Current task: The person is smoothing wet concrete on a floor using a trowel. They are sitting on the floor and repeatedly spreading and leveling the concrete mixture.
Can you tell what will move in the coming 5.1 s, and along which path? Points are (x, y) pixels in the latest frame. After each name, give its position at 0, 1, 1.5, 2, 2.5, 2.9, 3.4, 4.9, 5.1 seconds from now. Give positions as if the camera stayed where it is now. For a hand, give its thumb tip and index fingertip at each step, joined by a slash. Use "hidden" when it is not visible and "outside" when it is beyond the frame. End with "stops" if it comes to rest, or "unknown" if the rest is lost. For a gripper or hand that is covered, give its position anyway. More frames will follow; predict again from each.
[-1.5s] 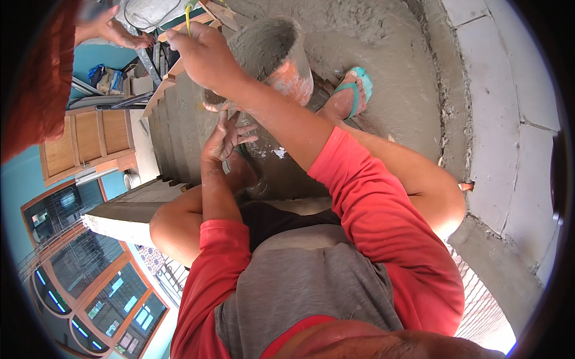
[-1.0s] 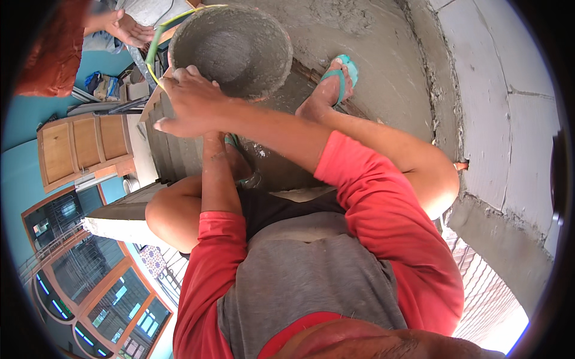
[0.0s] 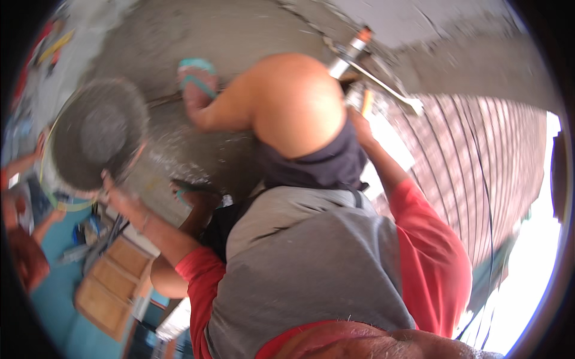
mortar bucket with yellow handle: (96, 136) (120, 108) (126, 99) (123, 105) (122, 109) (122, 111) (124, 105) (123, 156) (124, 143)
steel trowel with pale handle: hidden (159, 106) (104, 115) (104, 114) (124, 113) (157, 134) (135, 101) outside (170, 5)
left hand: (106, 170)/(101, 173) (106, 165)/(96, 164) (116, 160)/(106, 158) (108, 168)/(101, 165) (107, 166)/(96, 164) (108, 166)/(97, 165) (104, 163)/(93, 162) (113, 187)/(114, 188) (118, 177)/(116, 180)
right hand: (341, 120)/(349, 115) (146, 101)/(152, 98) (110, 135)/(112, 125) (136, 118)/(114, 110) (148, 107)/(131, 97) (159, 136)/(165, 136) (144, 108)/(145, 100) (152, 11)/outside (173, 16)/(171, 1)

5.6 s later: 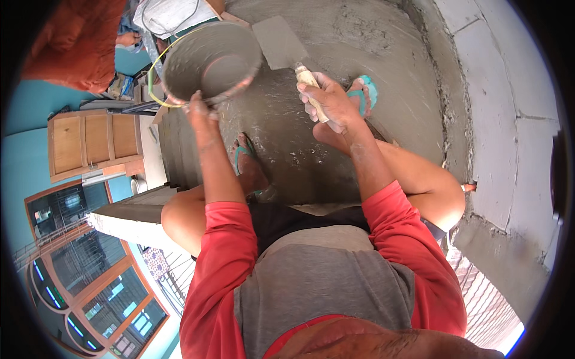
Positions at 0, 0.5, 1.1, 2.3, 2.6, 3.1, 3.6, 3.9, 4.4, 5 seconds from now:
mortar bucket with yellow handle: (212, 63) (178, 58) (125, 72) (119, 77) stops
steel trowel with pale handle: (293, 61) (363, 76) (452, 180) (401, 67) (340, 37) (298, 15) (273, 21) (283, 11) (272, 8) (280, 16)
left hand: (200, 92)/(193, 90) (174, 81)/(160, 76) (186, 87)/(186, 82) (180, 122)/(174, 113) (170, 101)/(166, 96) (196, 64)/(193, 55) (161, 124)/(159, 123) (186, 89)/(184, 85) (168, 87)/(168, 86) (183, 96)/(181, 94)
right hand: (302, 87)/(300, 83) (367, 111)/(366, 100) (440, 193)/(450, 193) (408, 68)/(405, 80) (341, 33)/(340, 41) (298, 8)/(299, 15) (270, 15)/(271, 21) (294, 17)/(300, 21) (268, 6)/(273, 16) (286, 20)/(289, 9)

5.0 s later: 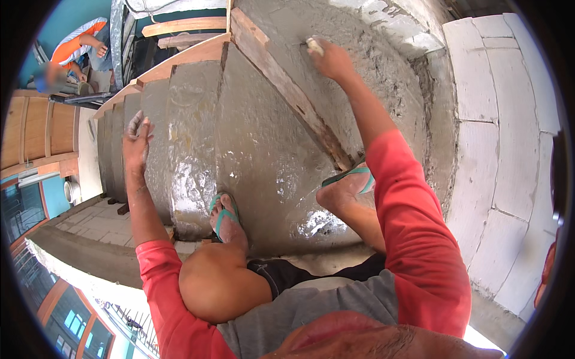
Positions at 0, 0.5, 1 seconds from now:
steel trowel with pale handle: (307, 42) (282, 22) (396, 60)
left hand: (149, 120)/(144, 113) (158, 121)/(151, 112) (125, 147)/(119, 137)
right hand: (314, 51)/(319, 37) (295, 27)/(296, 15) (397, 66)/(399, 60)

